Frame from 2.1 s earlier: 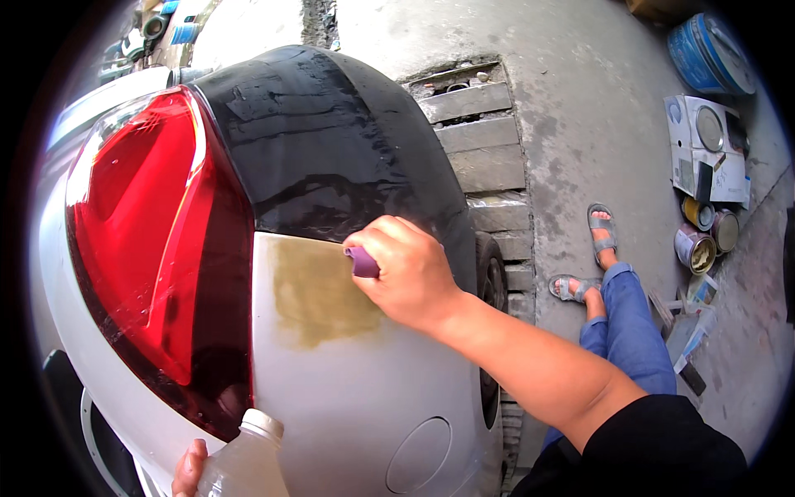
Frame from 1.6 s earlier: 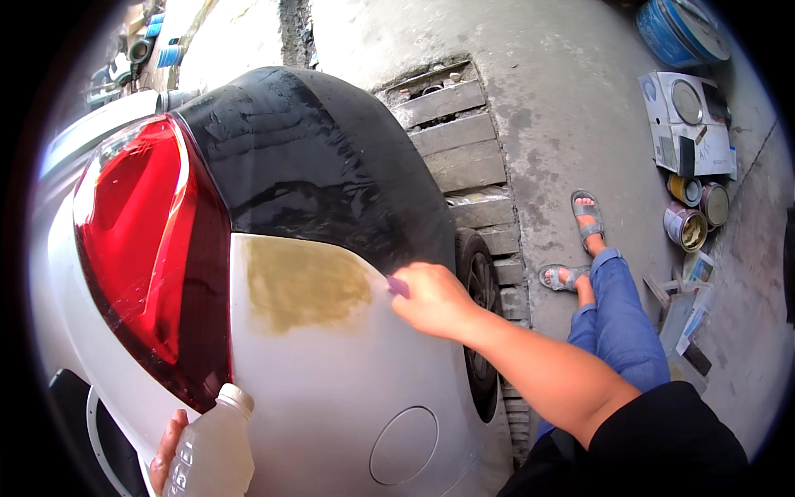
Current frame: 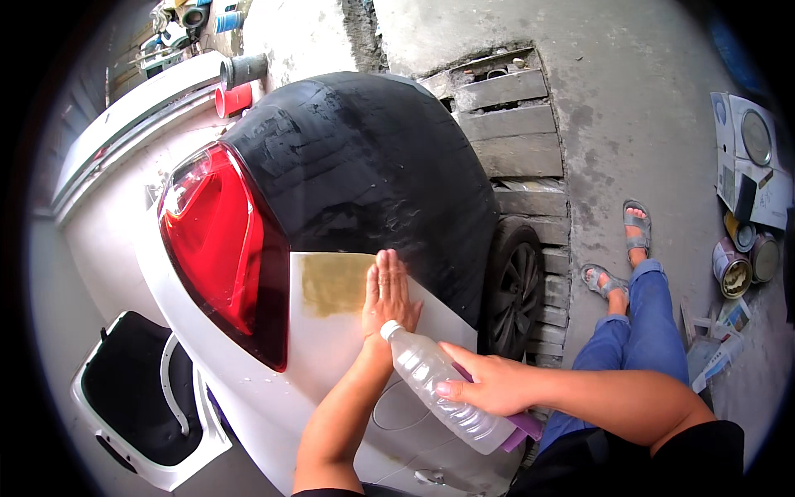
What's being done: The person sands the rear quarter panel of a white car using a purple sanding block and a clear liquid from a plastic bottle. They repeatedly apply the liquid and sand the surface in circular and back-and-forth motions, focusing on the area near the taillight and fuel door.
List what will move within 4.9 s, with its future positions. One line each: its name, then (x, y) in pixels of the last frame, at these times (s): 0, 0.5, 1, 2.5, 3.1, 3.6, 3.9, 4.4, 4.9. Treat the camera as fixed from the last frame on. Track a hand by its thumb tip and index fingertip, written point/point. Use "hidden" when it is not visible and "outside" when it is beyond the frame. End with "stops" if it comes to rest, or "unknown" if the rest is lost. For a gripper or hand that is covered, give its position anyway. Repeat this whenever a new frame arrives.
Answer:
clear plastic bottle with white cap: (450, 391) (447, 389) (464, 399) (418, 415) (413, 409) (426, 412) (437, 403) (473, 407) (473, 397)
purple sanding block: (512, 422) (519, 418) (528, 427) (487, 443) (486, 443) (494, 442) (501, 436) (526, 438) (529, 431)
left hand: (417, 302)/(395, 260) (393, 285)/(359, 243) (405, 325)/(386, 280) (354, 283)/(308, 243) (363, 290)/(318, 250) (379, 342)/(349, 306) (393, 289)/(358, 247) (425, 350)/(427, 317) (432, 309)/(408, 266)
right hand: (435, 387)/(443, 343) (439, 391)/(449, 344) (455, 397)/(464, 355) (417, 424)/(422, 368) (413, 419)/(418, 364) (422, 418)/(428, 368) (433, 408)/(438, 361) (465, 408)/(473, 367) (467, 402)/(476, 358)

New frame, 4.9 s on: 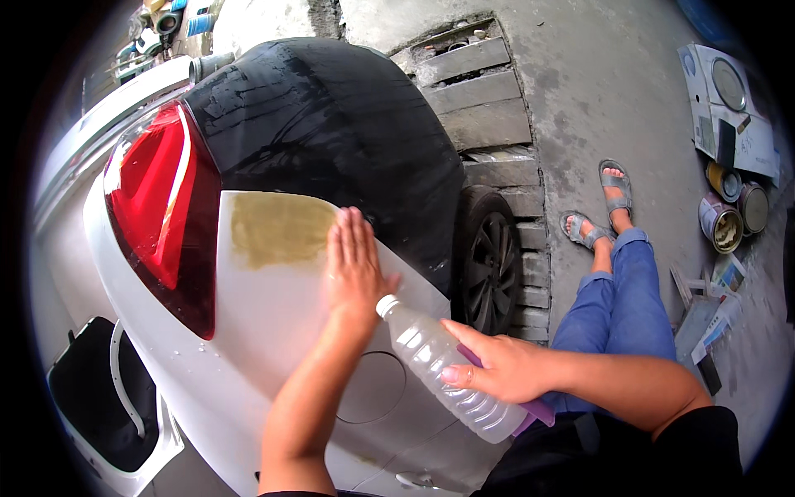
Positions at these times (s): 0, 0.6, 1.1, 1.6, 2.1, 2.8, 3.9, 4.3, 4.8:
clear plastic bottle with white cap: (450, 370) (427, 379) (219, 360) (241, 337) (241, 342) (240, 340) (242, 350) (242, 342) (239, 331)
purple sanding block: (529, 408) (509, 412) (421, 242) (363, 252) (421, 237) (350, 199) (353, 201) (390, 216) (374, 211)
left hand: (394, 274)/(362, 223) (393, 365)/(396, 346) (281, 389)/(217, 304) (266, 412)/(192, 313) (249, 398)/(191, 314) (229, 355)/(207, 309) (233, 365)/(212, 321) (237, 359)/(213, 310) (245, 358)/(213, 299)
right hand: (441, 373)/(450, 323) (410, 388)/(428, 323) (413, 245)/(390, 190) (347, 265)/(338, 209) (402, 248)/(408, 201) (333, 201)/(345, 173) (326, 206)/(338, 175) (368, 220)/(380, 191) (360, 217)/(372, 207)

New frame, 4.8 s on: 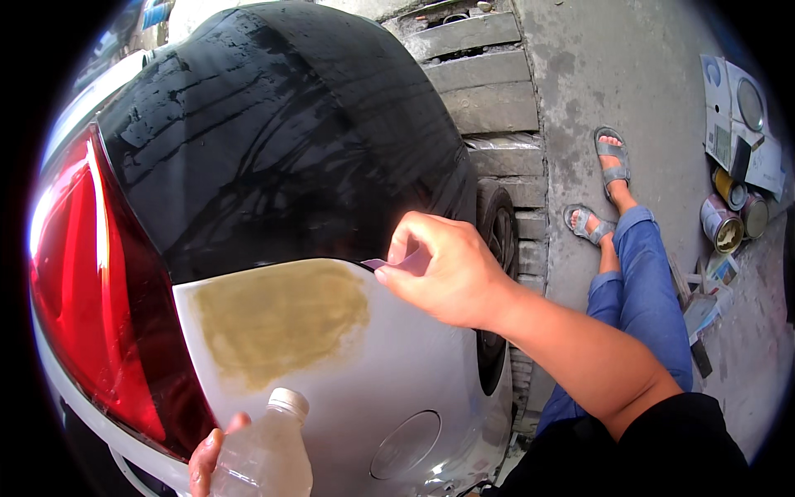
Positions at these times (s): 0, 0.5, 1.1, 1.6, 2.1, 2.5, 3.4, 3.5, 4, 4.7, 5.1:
purple sanding block: (405, 262) (364, 262) (258, 296) (268, 291) (254, 316) (226, 310) (218, 320) (214, 324) (267, 307) (359, 272) (380, 280)
left hand: (290, 494)/(211, 419) (277, 486)/(211, 430) outside/(211, 423) outside/(217, 430) outside/(213, 433) outside/(219, 418) outside/(217, 429) outside/(217, 427) outside/(211, 426) outside/(179, 447) outside/(175, 431)
right hand: (386, 272)/(401, 255) (357, 277)/(363, 255) (269, 298)/(254, 274) (275, 293)/(264, 277) (258, 297)/(256, 291) (250, 302)/(228, 287) (228, 308)/(226, 300) (223, 305)/(226, 302) (282, 296)/(270, 285) (354, 285)/(361, 267) (377, 293)/(387, 277)

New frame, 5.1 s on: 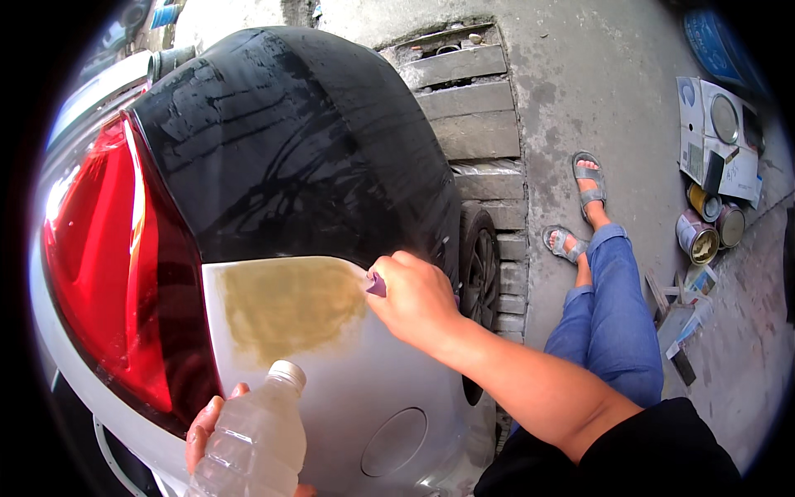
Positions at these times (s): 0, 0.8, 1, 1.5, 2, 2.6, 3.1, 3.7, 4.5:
clear plastic bottle with white cap: (253, 445) (266, 445) (263, 444) (253, 440) (254, 445) (249, 446) (259, 442) (264, 468) (423, 449)
purple sanding block: (375, 285) (278, 292) (240, 295) (259, 295) (359, 278) (273, 283) (285, 290) (416, 302) (534, 458)
left hand: outside/(179, 410) (340, 493)/(210, 417) outside/(198, 417) outside/(193, 412) outside/(190, 404) outside/(188, 428) outside/(200, 425) (341, 468)/(216, 408) (311, 378)/(260, 317)
right hand: (372, 297)/(381, 282) (287, 284)/(286, 272) (251, 283)/(254, 279) (271, 285)/(272, 280) (353, 284)/(357, 270) (275, 278)/(266, 265) (290, 288)/(286, 274) (411, 316)/(415, 305) (428, 473)/(412, 382)

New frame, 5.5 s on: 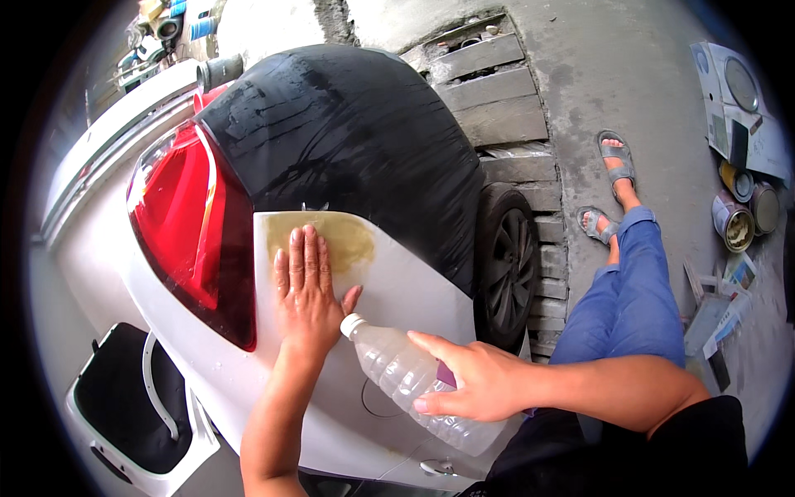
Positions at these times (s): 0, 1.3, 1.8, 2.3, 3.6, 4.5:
clear plastic bottle with white cap: (420, 386) (392, 403) (396, 431) (401, 406) (473, 394) (487, 371)
purple sanding block: (448, 374) (432, 386) (429, 412) (460, 410) (519, 396) (534, 376)
left hand: (362, 294)/(326, 241) (350, 243)/(296, 205) (336, 349)/(294, 317) (335, 261)/(280, 219) (375, 298)/(336, 259) (393, 227)/(360, 184)
right hand: (421, 407)/(422, 336) (389, 424)/(388, 344) (395, 451)/(391, 374) (393, 423)/(401, 349) (468, 408)/(470, 346) (487, 385)/(487, 326)

